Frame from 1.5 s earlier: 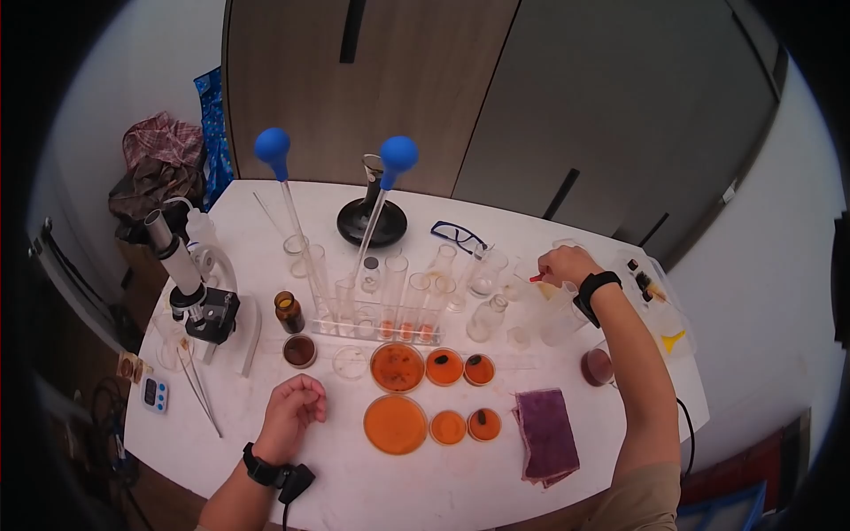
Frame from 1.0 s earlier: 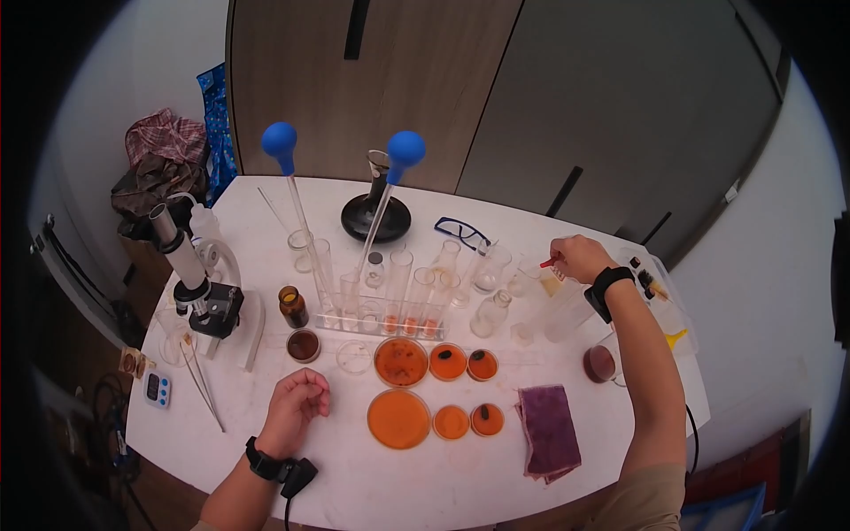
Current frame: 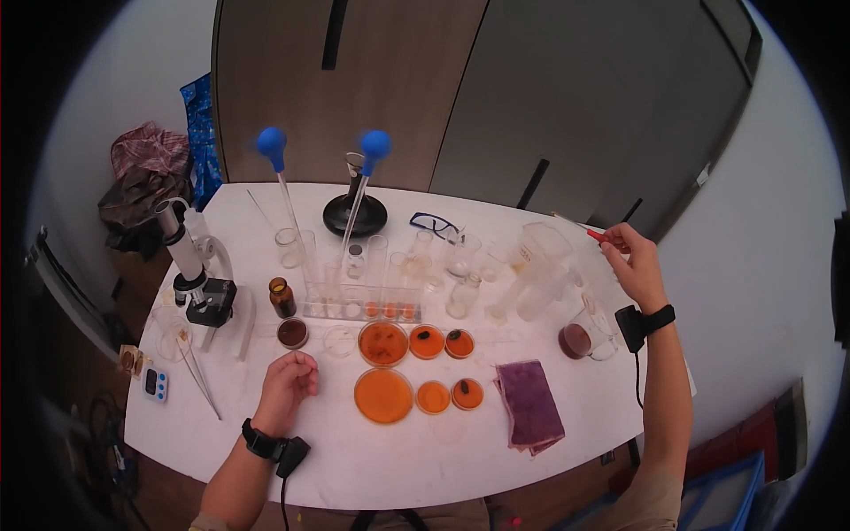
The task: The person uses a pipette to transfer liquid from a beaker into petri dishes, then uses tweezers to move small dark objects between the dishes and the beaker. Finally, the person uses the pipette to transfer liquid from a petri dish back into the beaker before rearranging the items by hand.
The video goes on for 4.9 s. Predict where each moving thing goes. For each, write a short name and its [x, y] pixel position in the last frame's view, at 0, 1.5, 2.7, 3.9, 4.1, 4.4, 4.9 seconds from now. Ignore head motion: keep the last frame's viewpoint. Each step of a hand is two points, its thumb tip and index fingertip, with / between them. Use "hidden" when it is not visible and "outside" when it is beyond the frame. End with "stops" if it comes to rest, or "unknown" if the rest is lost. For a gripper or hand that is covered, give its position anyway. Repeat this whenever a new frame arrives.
small dropper with red bulb: [583, 228] [553, 319] [339, 352] [338, 341] [336, 342] [336, 340] [338, 351]
right hand: [608, 244]/[610, 239] [580, 332]/[565, 331] [343, 368]/[351, 363] [347, 378]/[341, 370] [346, 377]/[341, 370] [345, 378]/[341, 371] [338, 384]/[343, 367]

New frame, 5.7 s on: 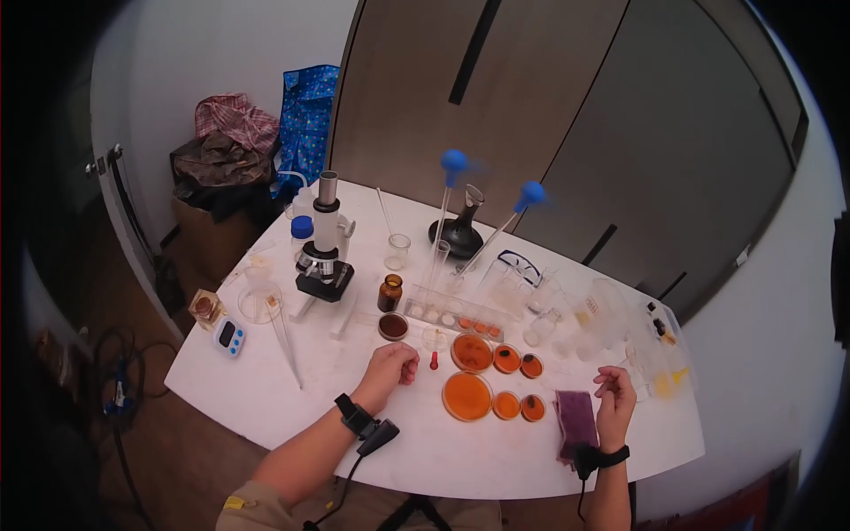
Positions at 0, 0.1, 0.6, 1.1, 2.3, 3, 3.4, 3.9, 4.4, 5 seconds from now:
glass beaker with handle and dark red liquid: [627, 370] [627, 370] [627, 370] [627, 370] [627, 370] [630, 380] [617, 372] [579, 361] [573, 361] [570, 363]
left hand: [412, 351]/[416, 361] [411, 351]/[415, 361] [404, 368]/[415, 361] [411, 357]/[417, 359] stops
right hand: [606, 390]/[601, 373] [614, 395]/[609, 380] [599, 390]/[594, 389] [580, 394]/[577, 391] [661, 381]/[659, 384] [648, 391]/[643, 404] [644, 384]/[641, 401] [605, 372]/[606, 389] [600, 372]/[598, 386] [640, 353]/[638, 334]

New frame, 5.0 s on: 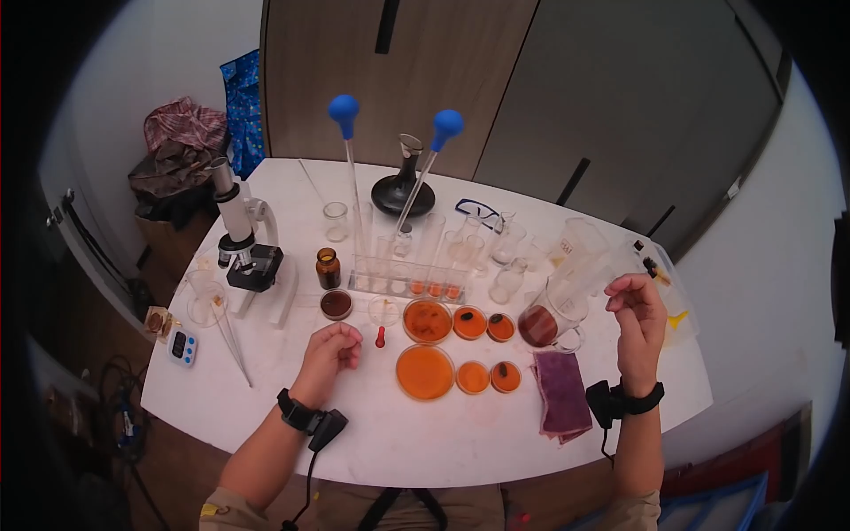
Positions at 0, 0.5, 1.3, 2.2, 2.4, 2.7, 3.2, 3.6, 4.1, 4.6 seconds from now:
long glass pipette with blue bulb: [414, 190] [414, 190] [414, 184] [554, 232] [585, 291] [578, 318] [577, 334] [576, 360] [608, 394] [607, 396]
right hand: [622, 310]/[616, 286] [477, 160]/[497, 143] [415, 103]/[435, 125] [703, 198]/[674, 199] [714, 279]/[689, 270] [702, 320]/[680, 310] [693, 331]/[674, 319] [682, 367]/[664, 356] [704, 402]/[688, 389] [701, 408]/[684, 395]

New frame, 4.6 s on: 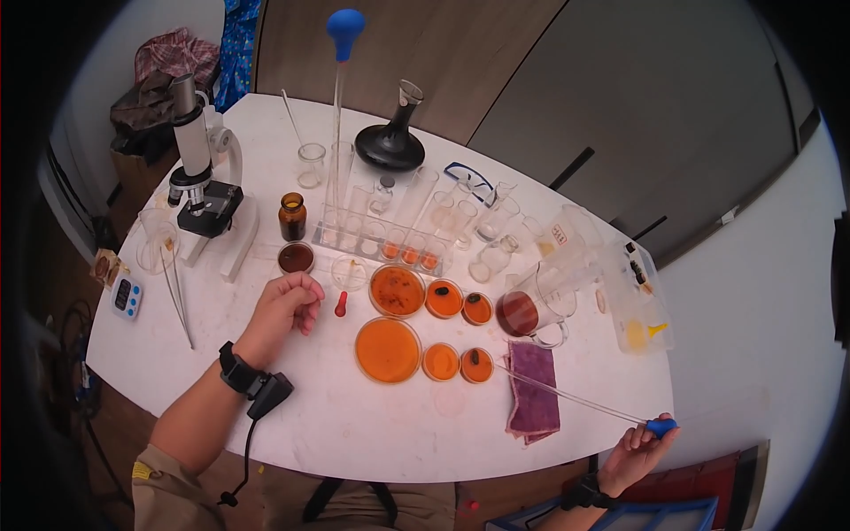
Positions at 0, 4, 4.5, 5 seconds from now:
long glass pipette with blue bulb: [580, 401] [563, 413] stops
right hand: [679, 433]/[664, 416] [662, 442]/[655, 427] stops

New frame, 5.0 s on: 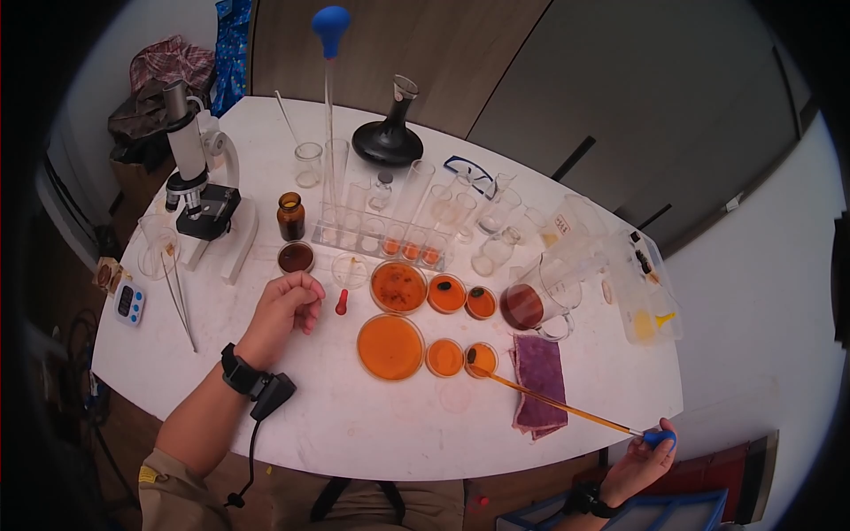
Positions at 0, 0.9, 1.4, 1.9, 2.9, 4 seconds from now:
long glass pipette with blue bulb: [571, 409] [571, 404] [597, 394] [636, 346] stops
right hand: [672, 439]/[663, 422] [674, 433]/[660, 421] [687, 439]/[675, 423] [710, 409]/[700, 394] [717, 397]/[718, 382] [715, 390]/[718, 377]

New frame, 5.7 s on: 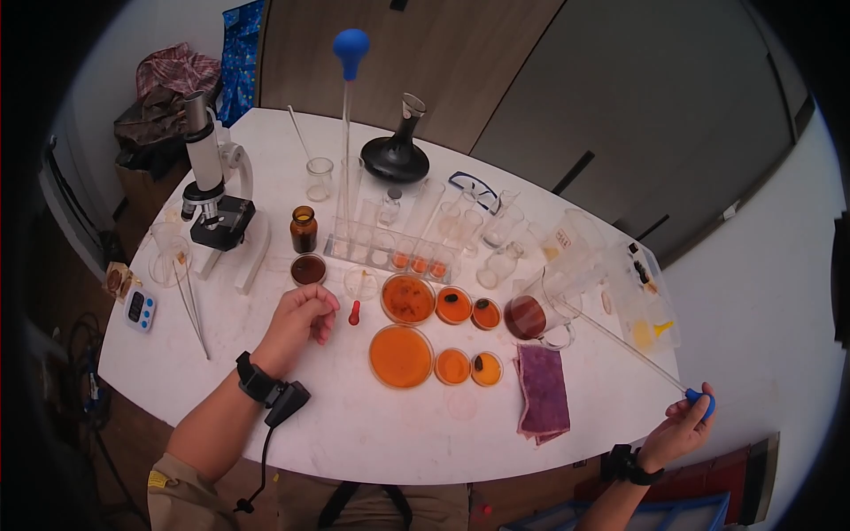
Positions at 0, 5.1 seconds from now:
long glass pipette with blue bulb: [634, 352] [587, 362]
right hand: [707, 398]/[705, 384] [678, 331]/[678, 312]

